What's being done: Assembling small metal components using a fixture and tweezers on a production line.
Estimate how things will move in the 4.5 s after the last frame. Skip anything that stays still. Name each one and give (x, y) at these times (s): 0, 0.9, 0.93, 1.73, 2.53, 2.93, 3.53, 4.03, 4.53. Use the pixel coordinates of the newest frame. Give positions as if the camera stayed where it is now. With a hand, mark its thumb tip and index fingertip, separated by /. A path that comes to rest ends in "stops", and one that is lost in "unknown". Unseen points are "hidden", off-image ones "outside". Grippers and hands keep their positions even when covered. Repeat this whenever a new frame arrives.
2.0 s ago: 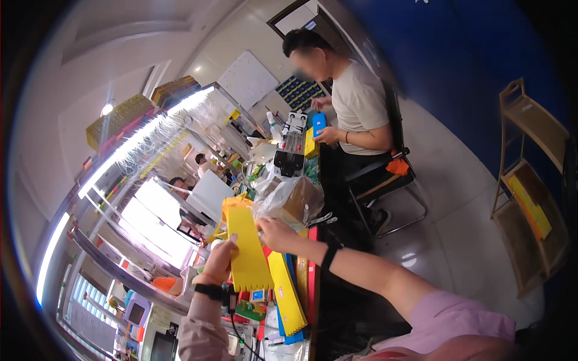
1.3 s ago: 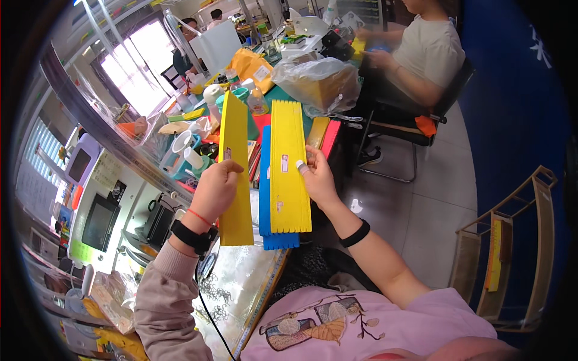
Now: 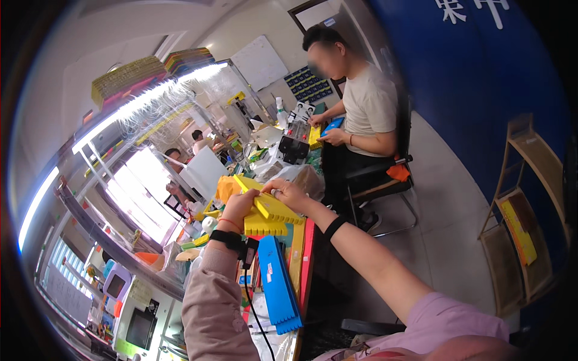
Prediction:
yellow notched plastic board: (259, 225) (239, 251) (240, 250) (283, 276) (232, 257) (258, 252) (276, 251) (274, 257) (274, 257)
yellow notched plastic board: (266, 200) (252, 223) (252, 227) (271, 275) (219, 267) (245, 264) (259, 264) (260, 273) (260, 273)
blue notched plastic boards: (278, 284) (278, 284) (278, 284) (278, 284) (188, 220) (270, 295) (279, 287) (270, 297) (259, 309)
left hand: (256, 190)/(258, 198) (240, 216)/(245, 221) (240, 221)/(245, 225) (278, 276)/(269, 270) (258, 305)/(240, 285) (244, 274)/(247, 267) (256, 272)/(259, 270) (249, 295)/(238, 275) outside
right hand: (273, 195)/(263, 191) (261, 212)/(250, 209) (262, 216)/(251, 212) (274, 269)/(278, 262) (286, 268)/(274, 247) (309, 240)/(298, 234) (331, 225)/(383, 131) (281, 274)/(262, 245) (275, 336)/(256, 326)

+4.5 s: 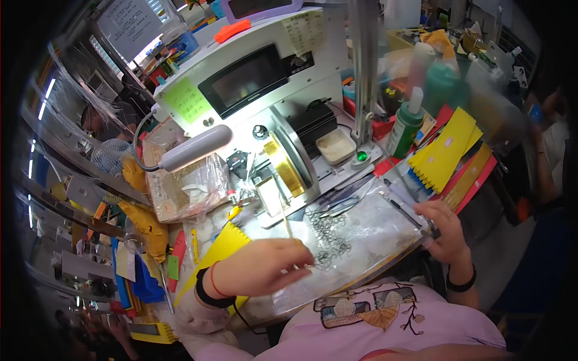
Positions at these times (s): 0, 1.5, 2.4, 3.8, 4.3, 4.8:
left hand: (304, 274)/(311, 263) (287, 264)/(293, 248) (287, 232)/(291, 196) (295, 172)/(272, 135) (224, 195)/(225, 197) (234, 196)/(233, 197)
right hand: (425, 229)/(426, 204) (405, 17)/(404, 9) (358, 142)/(346, 138) (310, 150)/(306, 145) (312, 153)/(310, 149) (327, 144)/(326, 138)

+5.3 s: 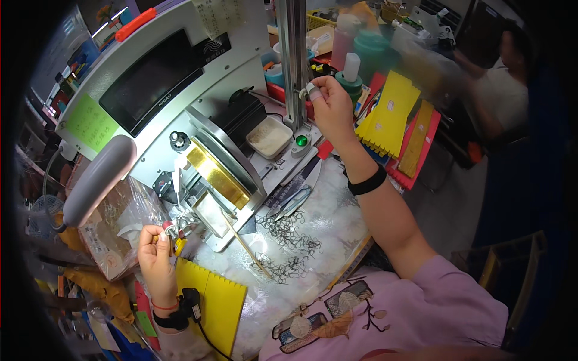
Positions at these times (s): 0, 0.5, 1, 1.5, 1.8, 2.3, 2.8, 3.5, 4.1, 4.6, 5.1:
thin wooden stick: (247, 248) (247, 248) (247, 248) (247, 248) (247, 248) (247, 248) (236, 221) (243, 244) (237, 238) (245, 250) (245, 250)
left hand: (163, 234)/(165, 236) (167, 232)/(169, 236) (162, 232)/(166, 230) (154, 188)/(158, 171) (172, 150)/(184, 132) (187, 207)/(197, 204) (154, 221)/(161, 218) (139, 201)/(151, 200) (141, 203)/(153, 202) (164, 236)/(172, 236) (182, 250)/(190, 250)
right hand: (313, 89)/(313, 85) (306, 112)/(305, 108) (310, 126)/(310, 106) (206, 218)/(195, 196) (200, 212)/(197, 214) (199, 210)/(193, 206) (258, 249)/(252, 246) (261, 264)/(239, 249) (260, 257)/(239, 249) (278, 320)/(252, 321) (292, 318)/(277, 316)

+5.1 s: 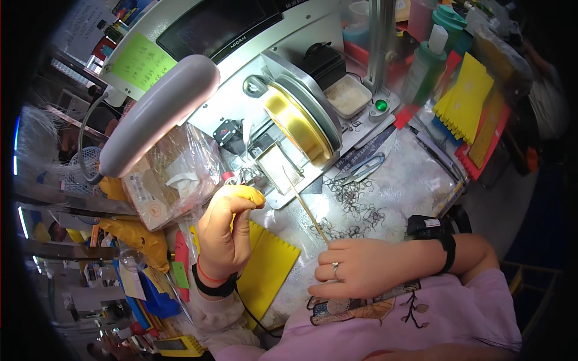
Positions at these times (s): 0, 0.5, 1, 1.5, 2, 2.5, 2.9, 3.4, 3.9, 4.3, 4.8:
metal thread snips: (364, 169) (364, 169) (363, 171) (408, 134) hidden hidden hidden hidden hidden hidden (312, 274)
left hand: (242, 205)/(251, 206) (234, 198)/(235, 188) (234, 185)/(231, 183) (216, 174)/(220, 173) (240, 180)/(238, 170) (244, 182)/(242, 175) (240, 180)/(242, 176) unknown
right hand: (340, 291)/(326, 287) (378, 180)/(370, 173) (378, 180)/(373, 176) (411, 147)/(407, 133) (425, 147)/(412, 142) (435, 148)/(424, 139) (412, 162)/(402, 155) (416, 159)/(404, 154) (414, 160)/(401, 155) (404, 176)/(397, 169) (328, 278)/(308, 262)

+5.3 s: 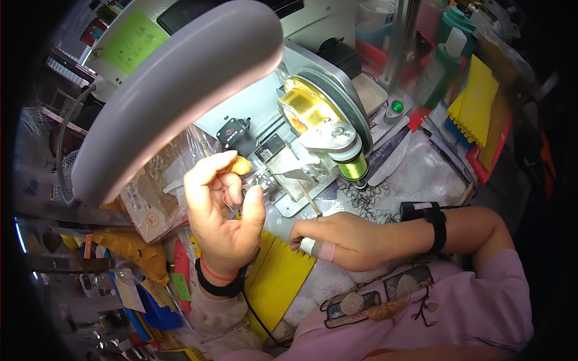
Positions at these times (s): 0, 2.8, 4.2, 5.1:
small white glue bottle: (454, 43) (454, 43) (454, 43) (395, 211)
metal thread snips: hidden (303, 147) (387, 174) (387, 174)
left hand: (243, 187)/(231, 169) (267, 159)/(259, 173) (280, 198)/(280, 194) (297, 210)/(298, 206)
right hand: (309, 254)/(299, 242) (296, 140)/(295, 141) (376, 202)/(364, 178) (381, 233)/(367, 194)

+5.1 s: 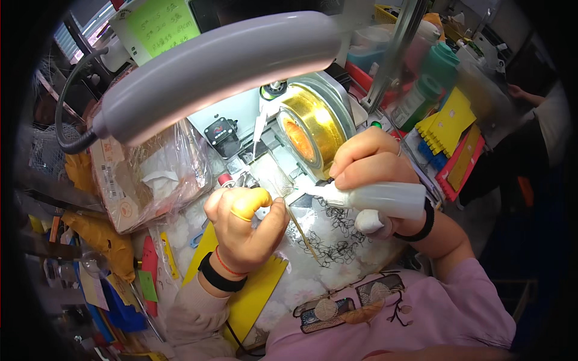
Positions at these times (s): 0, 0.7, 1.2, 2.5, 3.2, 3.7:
small white glue bottle: (379, 199) (369, 187) (474, 72) (437, 73) stops
dark metal tweezers: (422, 177) (422, 177) (422, 177) (398, 205) (402, 204) (356, 226)
left hand: (275, 209)/(279, 204) (274, 207)/(282, 207) (268, 210)/(272, 205) (285, 218)/(293, 219) (289, 215)/(291, 215) (290, 214)/(290, 213)
right hand: (367, 219)/(350, 189) (347, 204)/(337, 184) (471, 65)/(475, 61) (416, 213)/(417, 199) (366, 217)/(359, 203) (328, 231)/(315, 203)

